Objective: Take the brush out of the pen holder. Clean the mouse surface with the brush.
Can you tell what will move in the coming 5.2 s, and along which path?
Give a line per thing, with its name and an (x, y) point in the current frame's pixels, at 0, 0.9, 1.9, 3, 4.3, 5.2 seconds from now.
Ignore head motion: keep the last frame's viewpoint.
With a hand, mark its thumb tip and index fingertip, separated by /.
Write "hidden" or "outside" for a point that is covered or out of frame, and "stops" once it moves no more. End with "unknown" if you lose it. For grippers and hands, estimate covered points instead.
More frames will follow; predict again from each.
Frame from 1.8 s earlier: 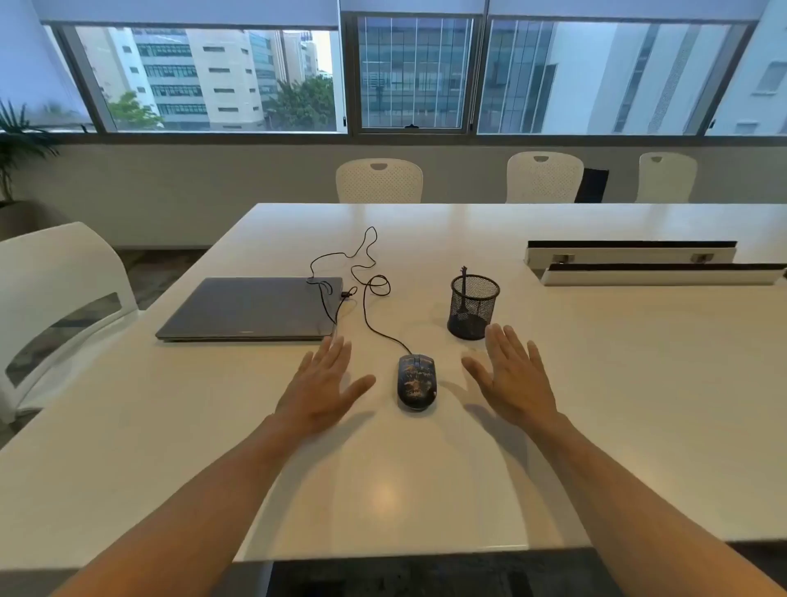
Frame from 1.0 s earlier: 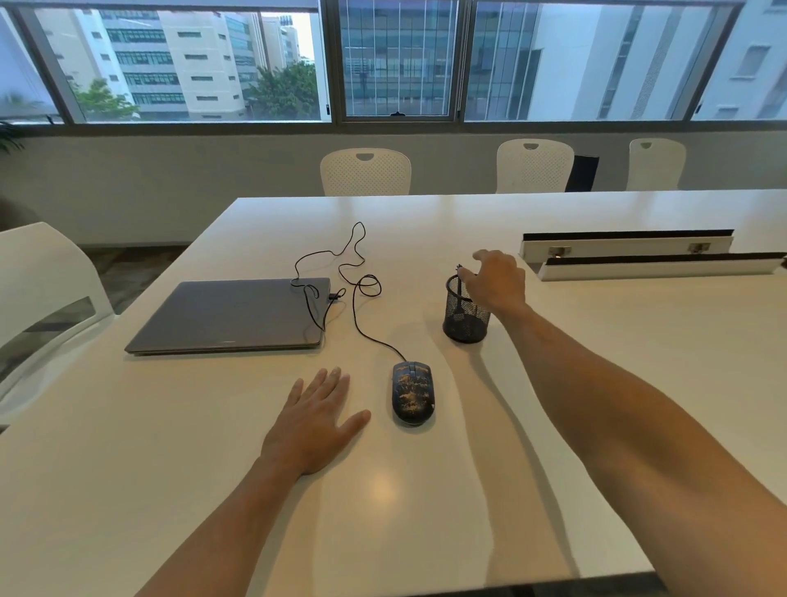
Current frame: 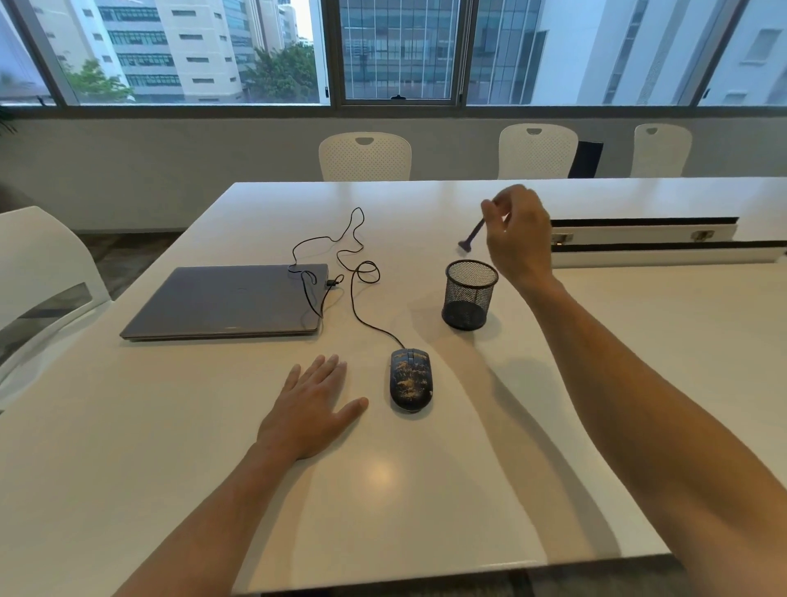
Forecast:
small blue brush with white bristles: (478, 227) (509, 417) (522, 447) (489, 584) outside outside
dusty black wired mouse: (411, 379) (411, 379) (413, 420) outside outside outside
left hand: (362, 398)/(341, 356) (413, 415)/(402, 330) (423, 477)/(414, 373) outside outside outside
right hand: (490, 200)/(497, 207) (547, 376)/(543, 389) (564, 407)/(548, 415) (523, 525)/(521, 528) (471, 567)/(502, 563) (496, 596)/outside

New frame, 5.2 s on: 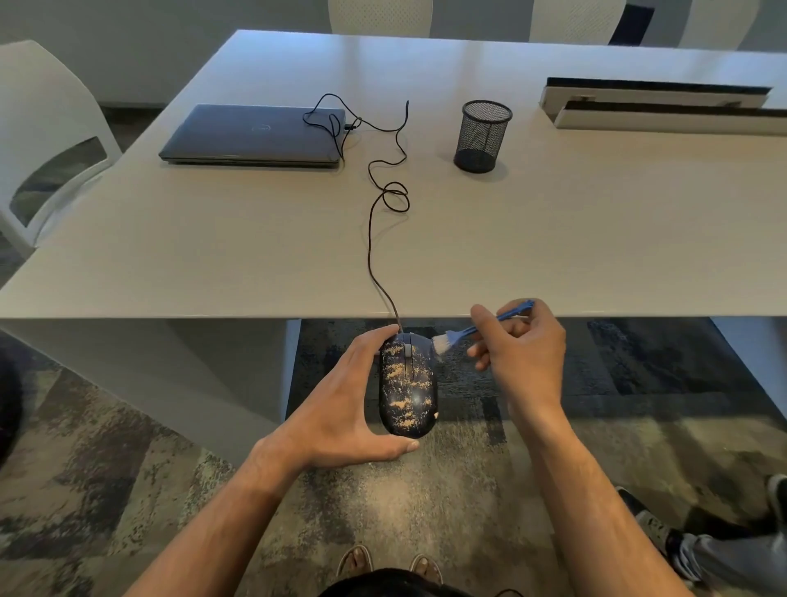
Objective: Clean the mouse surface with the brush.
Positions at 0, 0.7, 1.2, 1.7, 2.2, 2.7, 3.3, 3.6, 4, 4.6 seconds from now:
small blue brush with white bristles: (482, 325) (465, 346) (481, 346) (489, 338) (465, 342) (474, 336) (494, 335) (456, 350) (467, 325) (455, 311)
dusty black wired mouse: (408, 384) (407, 396) (404, 402) (409, 405) stops
left hand: (416, 448)/(405, 327) (415, 460)/(401, 337) (413, 466)/(396, 344) (418, 468)/(403, 347) (419, 470)/(402, 348) (420, 469)/(403, 347) (416, 467)/(399, 345) (418, 463)/(401, 342) (421, 465)/(402, 344) (420, 470)/(401, 348)
right hand: (478, 304)/(496, 315) (462, 325)/(482, 333) (474, 324)/(494, 335) (477, 315)/(498, 326) (459, 322)/(480, 330) (473, 317)/(492, 326) (487, 311)/(504, 321) (444, 329)/(463, 341) (457, 304)/(473, 316) (444, 288)/(460, 299)

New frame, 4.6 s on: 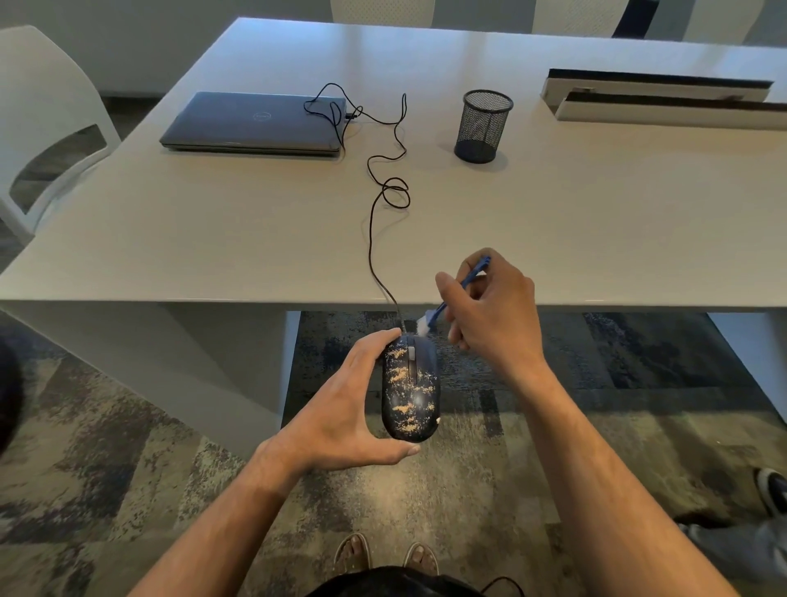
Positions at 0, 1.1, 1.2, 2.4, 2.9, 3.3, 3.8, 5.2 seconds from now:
small blue brush with white bristles: (454, 294) (446, 343) (467, 328) (473, 341) (493, 361) (493, 357) (491, 348) (484, 341)
right hand: (443, 272)/(459, 283) (441, 309)/(454, 325) (457, 298)/(470, 313) (485, 313)/(469, 335) (507, 332)/(491, 351) (512, 327)/(492, 346) (506, 319)/(487, 340) (499, 315)/(483, 332)

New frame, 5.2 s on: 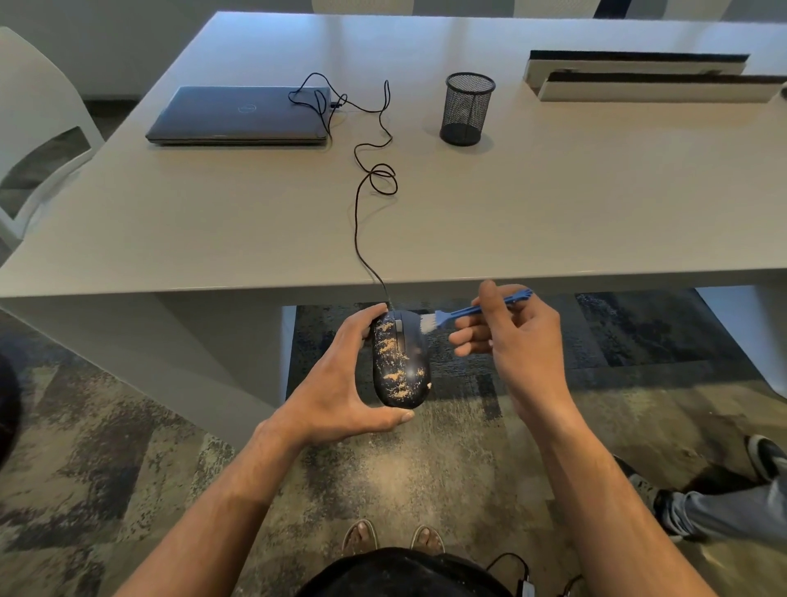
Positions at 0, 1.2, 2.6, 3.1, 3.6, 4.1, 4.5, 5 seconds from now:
small blue brush with white bristles: (475, 309) (482, 327) (459, 361) (471, 350) (483, 344) (478, 331) (471, 328) (482, 333)
dusty black wired mouse: (401, 358) (398, 341) (395, 337) (394, 338) (393, 340) (398, 344) (395, 342) (397, 336)
left hand: (411, 416)/(388, 307) (410, 394)/(385, 292) (408, 388)/(382, 291) (406, 389)/(381, 292) (404, 390)/(378, 294) (409, 395)/(385, 298) (406, 393)/(383, 296) (408, 386)/(383, 291)
right hand: (488, 282)/(474, 302) (498, 303)/(482, 321) (469, 345)/(461, 354) (482, 335)/(475, 344) (493, 323)/(483, 340) (479, 309)/(470, 323) (473, 304)/(465, 317) (490, 313)/(479, 325)

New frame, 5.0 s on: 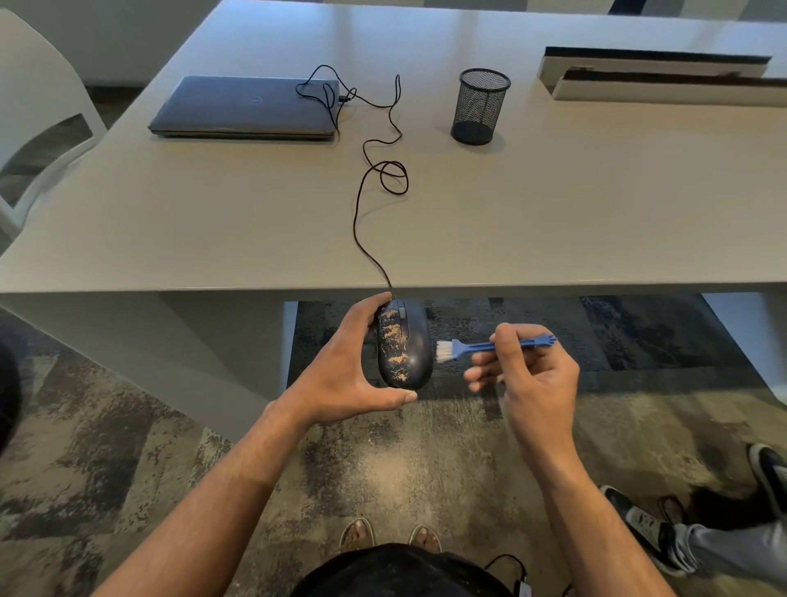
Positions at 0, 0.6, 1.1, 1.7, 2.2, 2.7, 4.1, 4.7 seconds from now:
small blue brush with white bristles: (494, 346) (471, 366) (487, 361) (483, 327) (475, 285) (478, 366) (451, 306) (471, 371)
left hand: (414, 397)/(391, 297) (421, 392)/(397, 293) (422, 393)/(401, 293) (427, 402)/(408, 299) (426, 403)/(407, 298) (416, 397)/(394, 294) (423, 405)/(401, 301) (422, 400)/(402, 302)
right hand: (503, 326)/(492, 338) (481, 350)/(470, 359) (498, 348)/(487, 352) (495, 309)/(482, 319) (475, 276)/(470, 281) (475, 358)/(465, 366) (449, 306)/(444, 306) (466, 360)/(456, 373)

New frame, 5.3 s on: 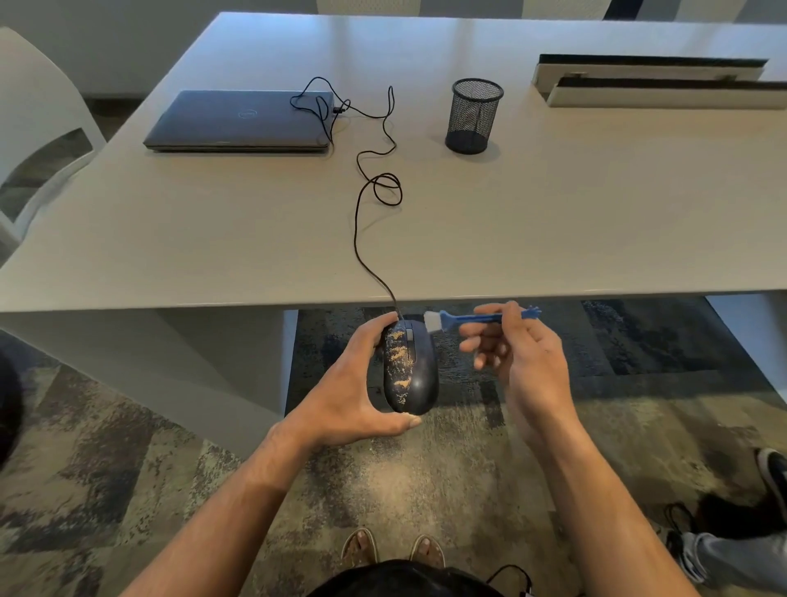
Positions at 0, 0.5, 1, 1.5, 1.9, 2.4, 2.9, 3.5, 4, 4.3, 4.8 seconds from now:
small blue brush with white bristles: (481, 318) (421, 308) (389, 324) (379, 331) (373, 330) (370, 323) (369, 321) (347, 313) (355, 321) (355, 334) (362, 380)
dusty black wired mouse: (409, 367) (413, 380) (413, 383) (411, 382) (408, 374) (406, 364) stops
left hand: (420, 424)/(399, 316) (418, 435)/(392, 310) (420, 436)/(393, 313) (417, 437)/(387, 316) (418, 427)/(383, 311) (416, 418)/(378, 304) (415, 418)/(378, 301) (360, 329)/(361, 299) (362, 321)/(372, 312) (367, 329)/(372, 324) (368, 377)/(369, 372)
right hand: (507, 302)/(473, 314) (440, 294)/(445, 296) (403, 310)/(406, 316) (395, 317)/(395, 332) (400, 312)/(391, 317) (417, 378)/(422, 327) (412, 378)/(415, 327) stops

